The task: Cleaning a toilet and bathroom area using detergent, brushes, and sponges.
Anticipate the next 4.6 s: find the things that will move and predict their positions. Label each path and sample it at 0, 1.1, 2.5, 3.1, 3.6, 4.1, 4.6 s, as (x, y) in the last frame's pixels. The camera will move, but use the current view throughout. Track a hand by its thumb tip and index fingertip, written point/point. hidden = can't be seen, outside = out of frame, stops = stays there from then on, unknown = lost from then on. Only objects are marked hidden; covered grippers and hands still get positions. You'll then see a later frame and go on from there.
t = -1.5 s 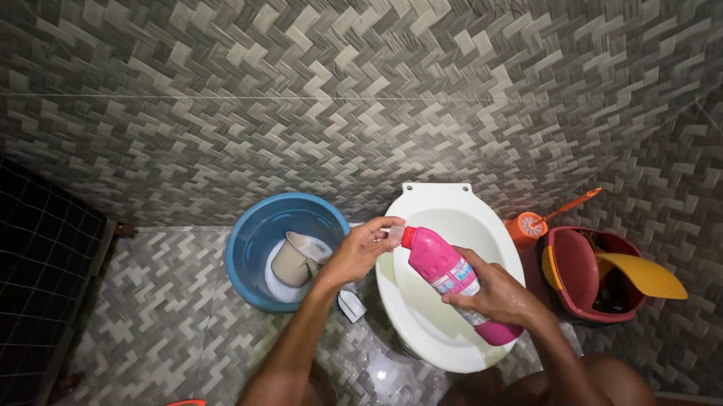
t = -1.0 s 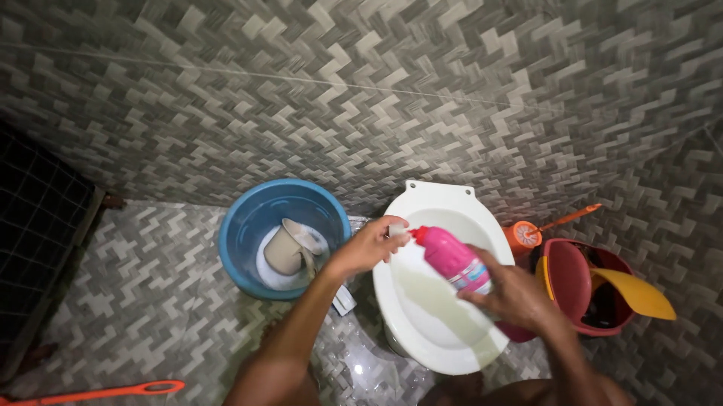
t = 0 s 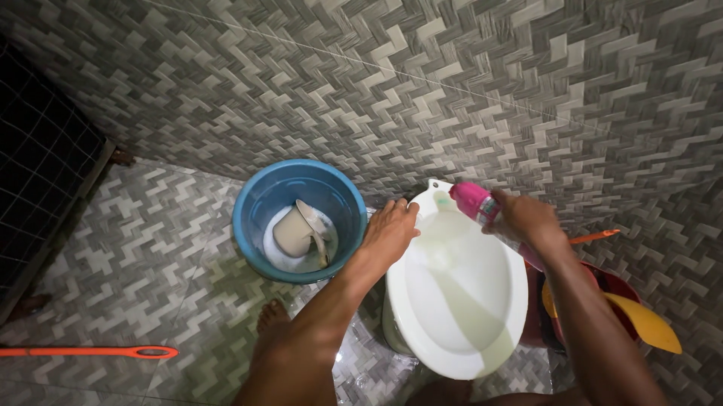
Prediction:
pink detergent bottle: (497, 220) (331, 247) (369, 228) (387, 214) (370, 229) (368, 234) (370, 238)
white hand scrub brush with blue bristles: hidden hidden (475, 202) (468, 189) (417, 207) (385, 258) (451, 190)
left hand: (418, 232)/(413, 214) (351, 242)/(337, 231) (393, 234)/(382, 201) (406, 220)/(395, 189) (386, 240)/(378, 211) (386, 240)/(378, 216) (388, 250)/(382, 221)
right hand: (485, 233)/(492, 195) (356, 283)/(357, 264) (463, 202)/(483, 201) (410, 220)/(427, 198) (419, 208)/(437, 194) (384, 265)/(395, 241) (444, 188)/(468, 179)

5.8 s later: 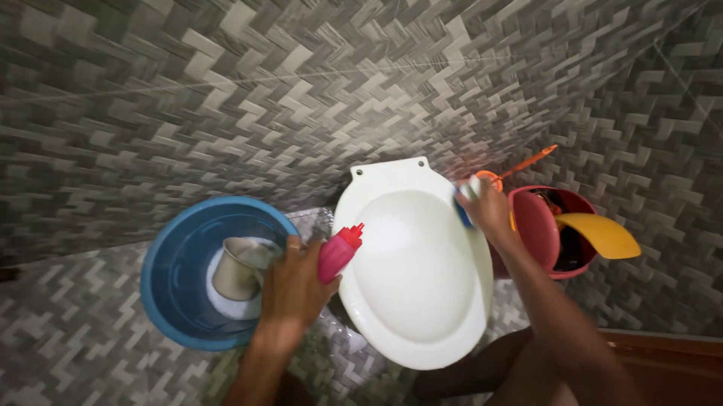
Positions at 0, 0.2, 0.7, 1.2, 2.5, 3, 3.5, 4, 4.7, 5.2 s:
pink detergent bottle: (317, 274) (324, 268) (308, 269) (308, 261) (370, 317) (366, 311) (326, 308) (243, 300) (245, 343) (267, 333)
white hand scrub brush with blue bristles: (468, 200) (470, 205) (437, 166) (367, 170) (470, 245) (476, 218) (455, 185) (343, 214) (320, 294) hidden
left hand: (339, 277)/(325, 240) (346, 274)/(334, 243) (331, 275)/(314, 233) (332, 265)/(318, 237) (394, 317)/(383, 296) (383, 304)/(378, 292) (355, 306)/(336, 277) (267, 300)/(241, 279) (260, 345)/(245, 321) (284, 335)/(268, 316)
right hand: (457, 193)/(470, 181) (461, 198)/(482, 188) (427, 162)/(448, 145) (357, 172)/(374, 150) (460, 253)/(480, 244) (465, 213)/(487, 206) (445, 178)/(467, 167) (332, 221)/(347, 198) (315, 311)/(324, 276) (330, 325)/(323, 304)

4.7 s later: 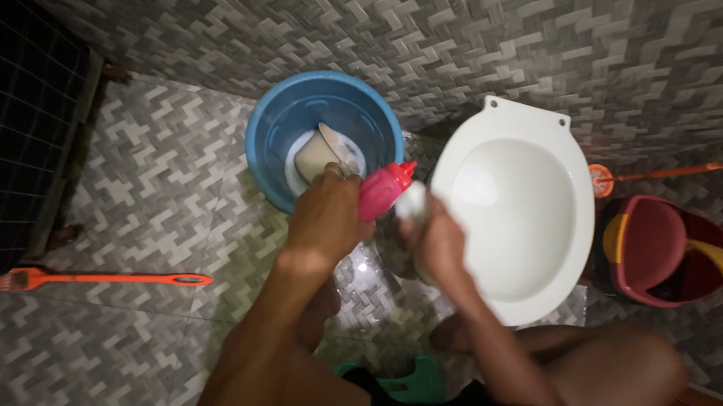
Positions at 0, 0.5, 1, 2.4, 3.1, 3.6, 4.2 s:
pink detergent bottle: (352, 212) (366, 215) (396, 213) (513, 195) (452, 198) (430, 212) (443, 226)
orange toilet brush with round white head: (656, 174) (656, 174) (656, 174) outside (581, 273) (579, 284) (548, 297)
left hand: (366, 220)/(359, 192) (381, 224)/(372, 199) (415, 222)/(410, 181) (525, 214)/(542, 177) (466, 221)/(486, 204) (462, 243)/(465, 225) (453, 241)/(467, 208)
right hand: (401, 219)/(423, 191) (385, 244)/(386, 222) (395, 262)/(394, 240) outside (634, 260)/(612, 287) (623, 270)/(601, 296) (585, 276)/(560, 303)

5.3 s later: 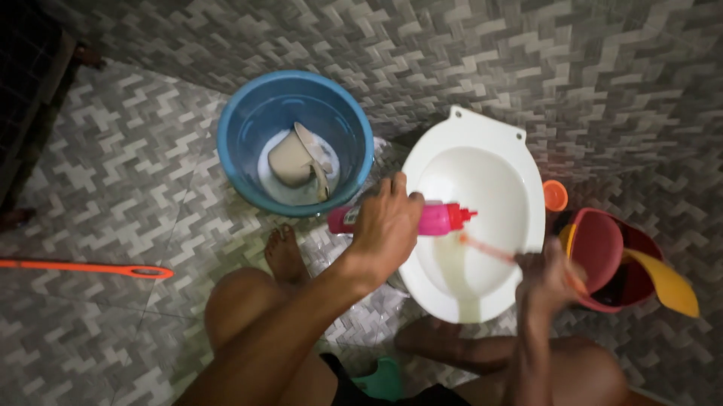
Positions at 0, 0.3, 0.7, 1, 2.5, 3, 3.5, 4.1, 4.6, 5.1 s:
pink detergent bottle: (398, 219) (400, 218) (403, 216) (414, 218) (419, 223) (415, 226) (422, 227) (427, 222) stops
orange toilet brush with round white head: (506, 257) (508, 277) (503, 252) (500, 210) (513, 253) (490, 232) (474, 212) (529, 235) (485, 211) (500, 199)
left hand: (406, 217)/(409, 208) (410, 215)/(412, 204) (411, 219)/(412, 204) (424, 232)/(423, 209) (435, 238)/(429, 212) (435, 241)/(423, 216) (430, 236)/(422, 218) (436, 234)/(427, 216) stops
right hand: (540, 236)/(527, 240) (557, 256)/(548, 292) (548, 228)/(533, 223) (550, 203)/(529, 218) (535, 218)/(530, 246) (515, 214)/(508, 240) (486, 197)/(488, 222) (548, 227)/(538, 257) (505, 199)/(499, 221) (563, 189)/(547, 204)

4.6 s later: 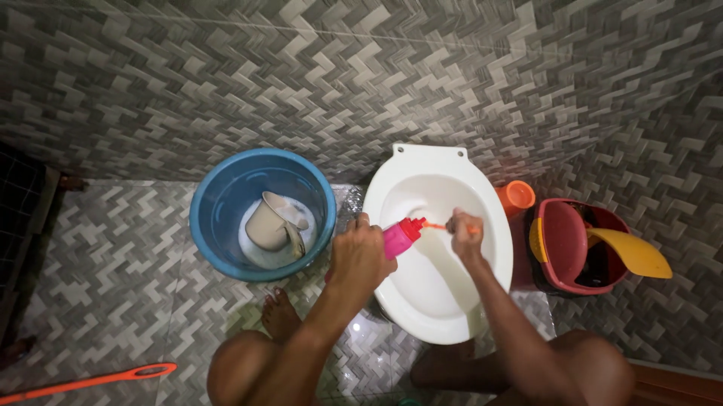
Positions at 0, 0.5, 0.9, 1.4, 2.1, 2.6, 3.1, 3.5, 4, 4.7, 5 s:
pink detergent bottle: (376, 250) (375, 253) (373, 251) (372, 256) (373, 259) (374, 259) (379, 259) (377, 260) (371, 262) (355, 258) (346, 260)
orange toilet brush with round white head: (443, 227) (452, 212) (448, 225) (450, 256) (472, 259) (491, 268) (468, 233) (441, 249) (441, 235) (408, 209) (469, 223)
left hand: (387, 259)/(375, 245) (388, 259)/(374, 245) (386, 257)/(371, 243) (385, 260)/(374, 250) (386, 267)/(371, 252) (385, 266)/(374, 253) (392, 269)/(379, 252) (392, 270)/(378, 254) (387, 273)/(374, 251) (366, 264)/(355, 253) (358, 270)/(344, 257)
right hand: (457, 211)/(459, 232) (502, 190)/(492, 206) (472, 199)/(464, 214) (474, 219)/(468, 241) (506, 228)/(498, 242) (528, 235)/(527, 258) (496, 221)/(484, 229) (453, 259)/(452, 272) (463, 244)/(460, 241) (444, 240)/(438, 231) (497, 264)/(495, 241)

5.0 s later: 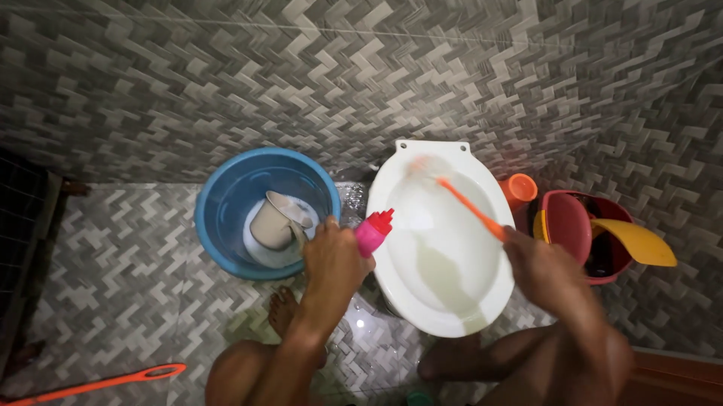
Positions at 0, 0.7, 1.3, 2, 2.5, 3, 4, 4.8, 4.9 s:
pink detergent bottle: (352, 248) (373, 250) (378, 252) (381, 256) (373, 255) (387, 257) (377, 252) (384, 258) (384, 259)
orange toilet brush with round white head: (472, 209) (477, 223) (447, 271) (438, 237) (482, 252) (474, 204) (439, 254) (439, 244) (449, 264)
left hand: (365, 257)/(351, 245) (388, 260)/(375, 244) (393, 259)/(382, 244) (394, 262)/(385, 249) (387, 260)/(377, 248) (398, 260)/(392, 251) (388, 260)/(381, 248) (396, 265)/(388, 252) (397, 266)/(386, 251)
right hand: (501, 247)/(498, 226) (503, 239)/(497, 234) (467, 277)/(485, 293) (453, 248)/(455, 246) (515, 268)/(510, 269) (503, 212)/(508, 217) (462, 279)/(454, 261) (465, 265)/(463, 262) (479, 287)/(467, 275)

